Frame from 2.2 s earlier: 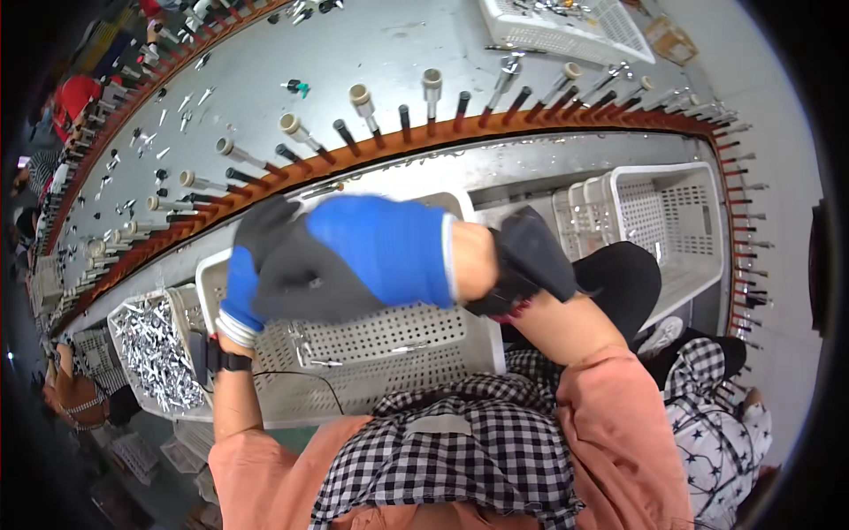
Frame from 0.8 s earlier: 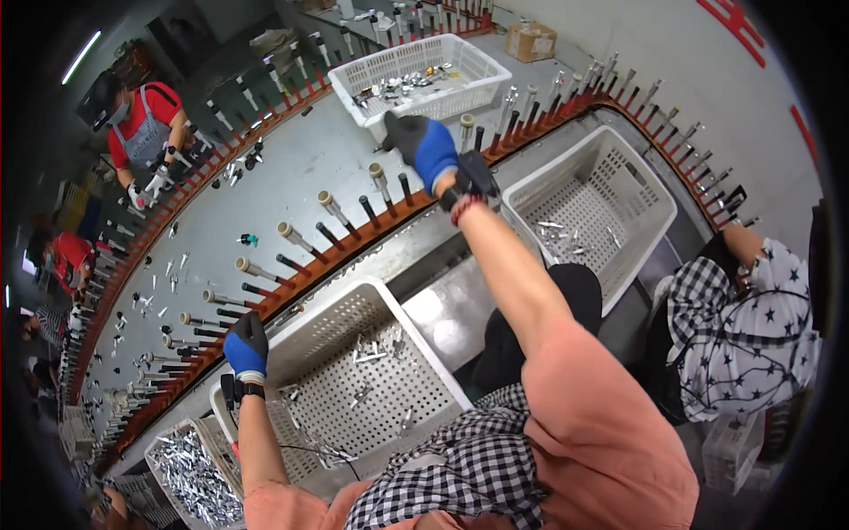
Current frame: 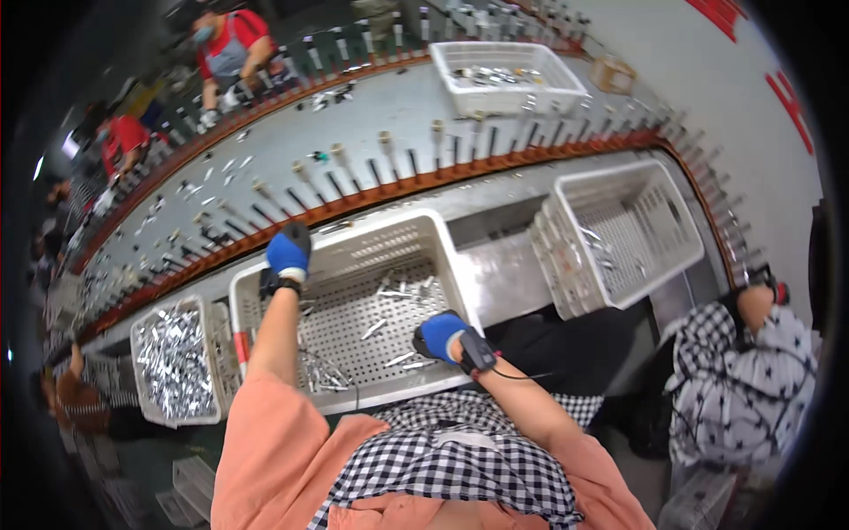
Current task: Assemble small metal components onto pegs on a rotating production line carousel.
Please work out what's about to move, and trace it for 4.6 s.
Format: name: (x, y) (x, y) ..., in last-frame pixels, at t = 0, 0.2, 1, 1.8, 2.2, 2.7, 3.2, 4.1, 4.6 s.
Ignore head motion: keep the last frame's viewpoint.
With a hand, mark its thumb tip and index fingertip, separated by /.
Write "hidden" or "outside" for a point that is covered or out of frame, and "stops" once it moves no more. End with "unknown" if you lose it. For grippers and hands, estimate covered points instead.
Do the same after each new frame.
large white perforated plastic basket: (358, 313) (359, 310) (368, 305) (405, 263) (389, 299) (396, 307) (397, 302) (383, 311) (387, 312)
small shiny metal component: (528, 106) (528, 106) (528, 106) (372, 242) hidden hidden hidden hidden hidden
small shiny metal component: hidden hidden hidden hidden hidden (598, 100) (598, 100) (520, 127) (456, 154)
left hand: (299, 223)/(297, 229) (307, 216)/(302, 220) (357, 197)/(365, 191) (386, 248)/(388, 245) (325, 219)/(322, 226) (326, 209)/(324, 211) (324, 212)/(323, 218) (311, 213)/(310, 217) (321, 210)/(319, 218)
right hand: (415, 343)/(424, 341) (417, 339)/(427, 338) (506, 163)/(502, 151) (518, 140)/(515, 128) (462, 97)/(455, 104) (551, 79)/(542, 76) (501, 148)/(495, 137) (557, 98)/(556, 92) (452, 137)/(441, 134)

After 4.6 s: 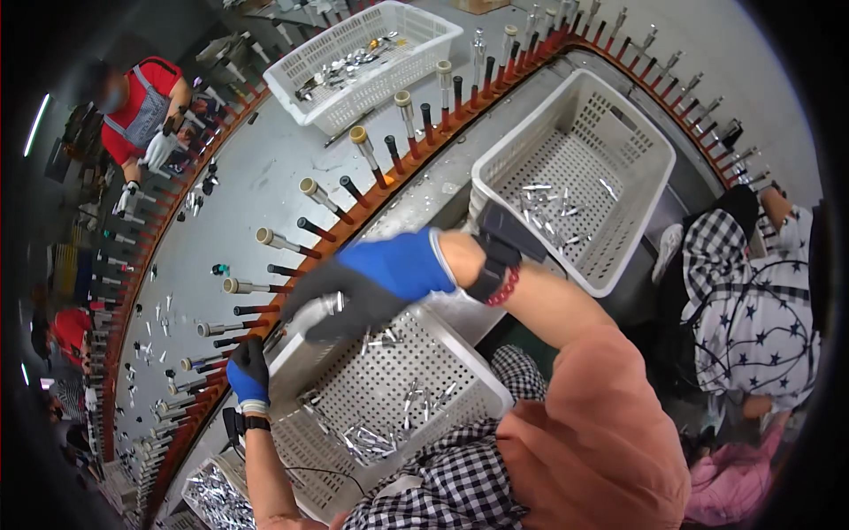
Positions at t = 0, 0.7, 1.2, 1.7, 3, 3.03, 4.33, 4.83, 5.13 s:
small shiny metal component: (478, 46) (388, 155) (322, 257) hidden hidden hidden hidden hidden hidden
left hand: (249, 344)/(254, 348) (249, 347)/(251, 348) (249, 346)/(249, 347) (250, 346)/(248, 346) (242, 332)/(245, 339) (241, 331)/(245, 337) (237, 373)/(238, 378) (232, 364)/(239, 360) (237, 385)/(243, 387)
right hand: (303, 250)/(291, 239) (403, 45)/(392, 75) (355, 247)/(319, 184) (392, 167)/(366, 148) (350, 247)/(335, 215) (357, 260)/(346, 224) (410, 258)/(399, 233) (403, 266)/(383, 237) (339, 346)/(322, 334)

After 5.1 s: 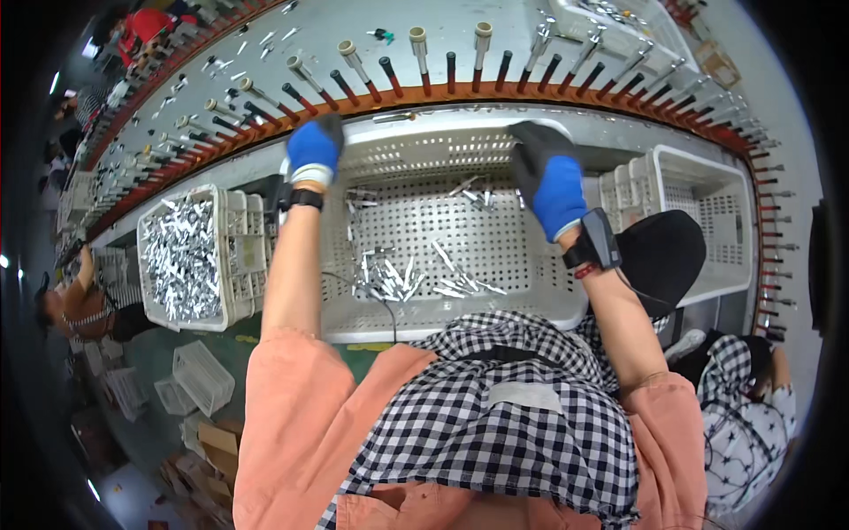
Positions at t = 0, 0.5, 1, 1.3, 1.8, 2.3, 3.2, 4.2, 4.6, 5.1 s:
left hand: (340, 113)/(335, 122) (462, 83)/(461, 94) (404, 69)/(424, 60) (374, 89)/(400, 76) (305, 19)/(330, 13) (293, 80)/(300, 59) (327, 17)/(342, 46) (376, 91)/(383, 100) (393, 106)/(388, 114) (394, 108)/(389, 116)
right hand: (519, 148)/(514, 126) (434, 146)/(420, 199) (440, 164)/(401, 198) (437, 179)/(405, 214) (422, 2)/(426, 37) outside (520, 52)/(510, 41) (436, 71)/(441, 62) (552, 6)/(536, 26) (616, 18)/(604, 27)

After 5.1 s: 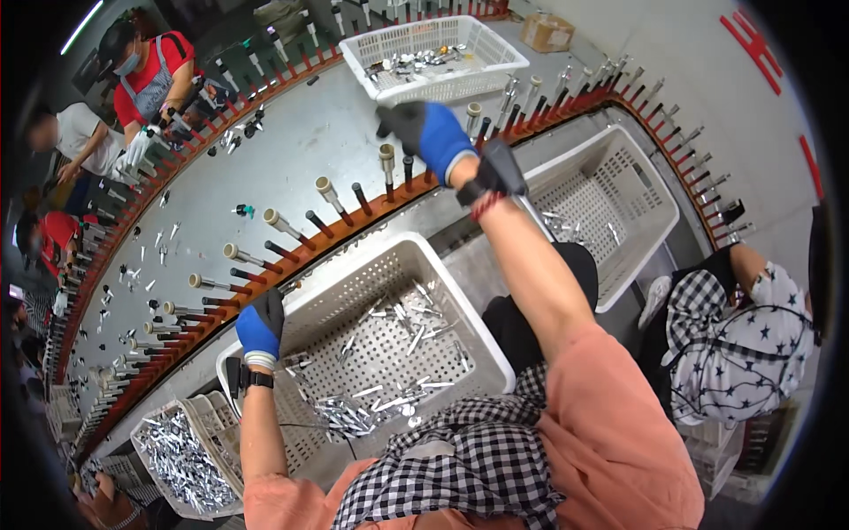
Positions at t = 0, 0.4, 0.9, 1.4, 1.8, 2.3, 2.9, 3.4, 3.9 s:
left hand: (273, 295)/(274, 300) (275, 288)/(278, 294) (282, 280)/(283, 286) (272, 294)/(276, 299) (270, 300)/(272, 305) (272, 294)/(274, 301) (267, 297)/(270, 305) (263, 294)/(266, 302) (366, 282)/(357, 256)
right hand: (389, 111)/(388, 123) (378, 107)/(365, 127) (434, 82)/(428, 81) (507, 75)/(497, 66) (333, 191)/(342, 190) (578, 65)/(559, 54) (374, 125)/(392, 153) (337, 123)/(332, 168) (311, 218)/(298, 215)

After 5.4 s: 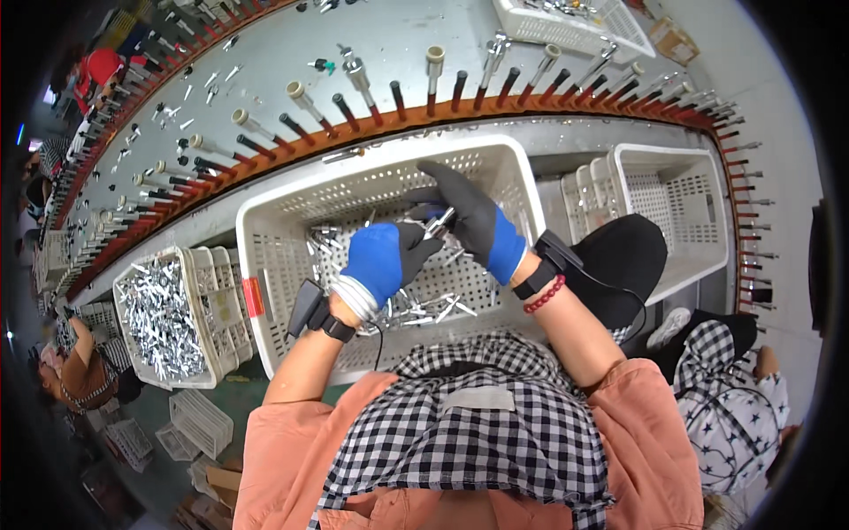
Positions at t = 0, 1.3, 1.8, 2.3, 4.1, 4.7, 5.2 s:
large white perforated plastic basket: (391, 258) (414, 260) (410, 259) (397, 253) (410, 263) (402, 269) (399, 256)
small shiny metal component: hidden (556, 52) (473, 43) (429, 63) hidden hidden hidden
small shiny metal component: hidden (536, 43) (536, 43) (536, 43) hidden (452, 169) hidden
left hand: (435, 242)/(417, 243) (464, 9)/(468, 41) (457, 2)/(466, 26) (437, 5)/(456, 31) (522, 6)/(532, 36) (493, 78)/(534, 111) (466, 35)/(507, 61)
right hand: (444, 187)/(426, 161) (495, 143)/(501, 132) (488, 140)/(494, 135) (481, 136)/(488, 131) (508, 126)/(510, 124) (498, 149)/(493, 137) (500, 142)/(501, 137)

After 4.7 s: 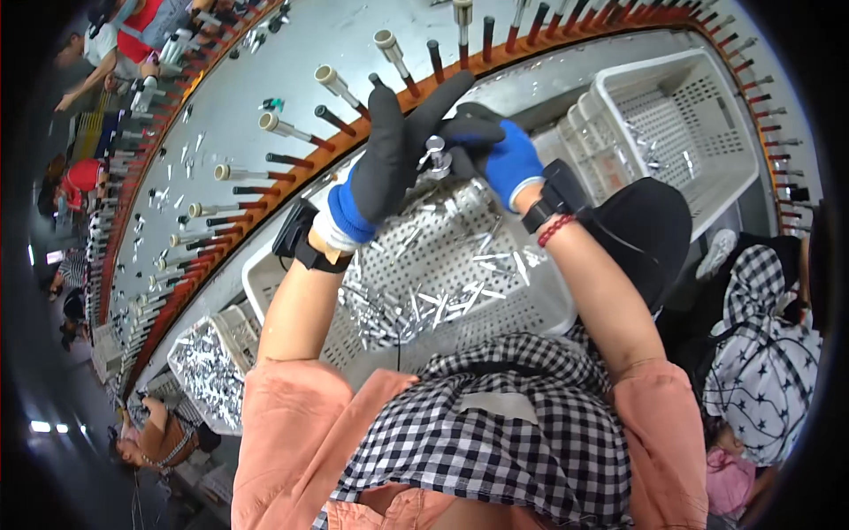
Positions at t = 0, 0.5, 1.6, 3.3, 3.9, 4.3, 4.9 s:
large white perforated plastic basket: (418, 272) (410, 258) (425, 263) (421, 258) (417, 257) (423, 255) (404, 274)
left hand: (380, 91)/(472, 86) (347, 45)/(416, 44) (336, 170)/(338, 178) (337, 178)/(340, 180) (338, 175)/(340, 175) (339, 174)/(340, 174) (333, 164)/(325, 156)
right hand: (462, 131)/(453, 119) (460, 124)/(463, 115) outside/(400, 23) (418, 8)/outside outside/(462, 16) outside (319, 100)/(368, 165)

